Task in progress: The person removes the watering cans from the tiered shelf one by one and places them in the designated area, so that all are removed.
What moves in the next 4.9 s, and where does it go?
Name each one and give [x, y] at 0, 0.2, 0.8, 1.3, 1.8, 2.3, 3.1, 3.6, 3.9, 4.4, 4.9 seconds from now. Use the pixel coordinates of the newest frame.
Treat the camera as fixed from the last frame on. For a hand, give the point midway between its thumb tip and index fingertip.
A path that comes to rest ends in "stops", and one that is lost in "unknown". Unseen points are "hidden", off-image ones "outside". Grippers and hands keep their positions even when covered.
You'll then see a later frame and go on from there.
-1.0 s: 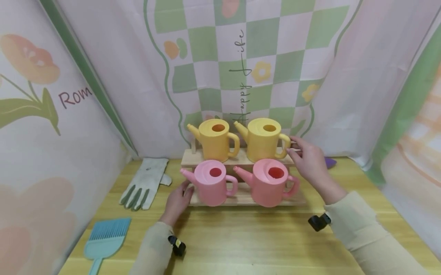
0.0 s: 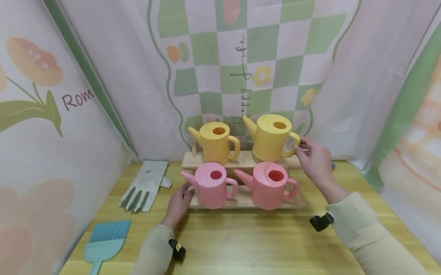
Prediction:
light yellow watering can: [271, 137] [279, 135] [316, 135] [328, 142] [325, 148] [322, 152] [312, 163] [309, 166] [307, 162] stops
right hand: [305, 142] [313, 141] [355, 146] [365, 154] [359, 161] [354, 165] [340, 174] [336, 178] [339, 164] [311, 148] [277, 144]

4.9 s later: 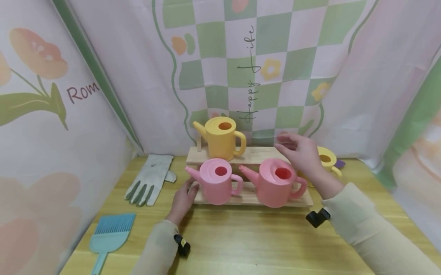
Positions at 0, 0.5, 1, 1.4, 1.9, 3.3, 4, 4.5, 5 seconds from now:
golden yellow watering can: [221, 137] [221, 137] [221, 138] [227, 139] [247, 132] [317, 131] [361, 139] [368, 151] [362, 164]
right hand: [285, 142] [257, 142] [251, 142] [259, 140] [282, 135] [357, 139] [402, 153] [406, 168] [399, 178]

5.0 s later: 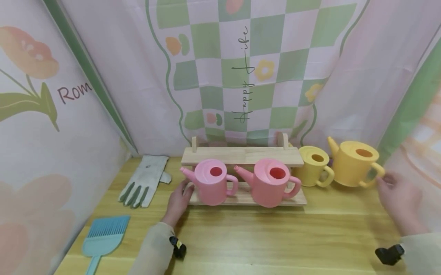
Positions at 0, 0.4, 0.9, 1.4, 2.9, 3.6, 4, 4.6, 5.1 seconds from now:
coral pink watering can: [270, 183] [270, 183] [270, 183] [270, 183] [271, 182] [277, 183] [293, 183] [329, 182] [347, 190]
right hand: [389, 177] [384, 181] [381, 182] [363, 169] [307, 185] [313, 187] [332, 190] [370, 194] [388, 205]

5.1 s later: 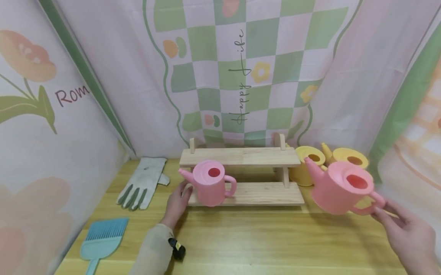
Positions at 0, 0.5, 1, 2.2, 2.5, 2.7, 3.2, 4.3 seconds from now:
coral pink watering can: [342, 188] [335, 197] [330, 197] stops
right hand: [383, 202] [374, 210] [364, 211] [331, 181] [311, 177] [298, 176] [267, 179] [241, 183]

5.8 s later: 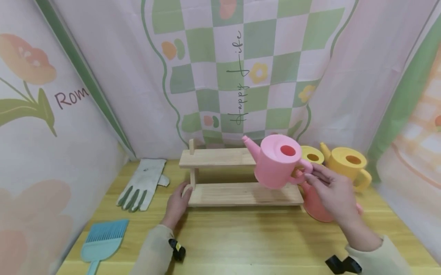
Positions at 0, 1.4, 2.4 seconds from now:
light pink watering can: [278, 161] [367, 159] [390, 184]
right hand: [314, 170] [411, 173] [433, 200]

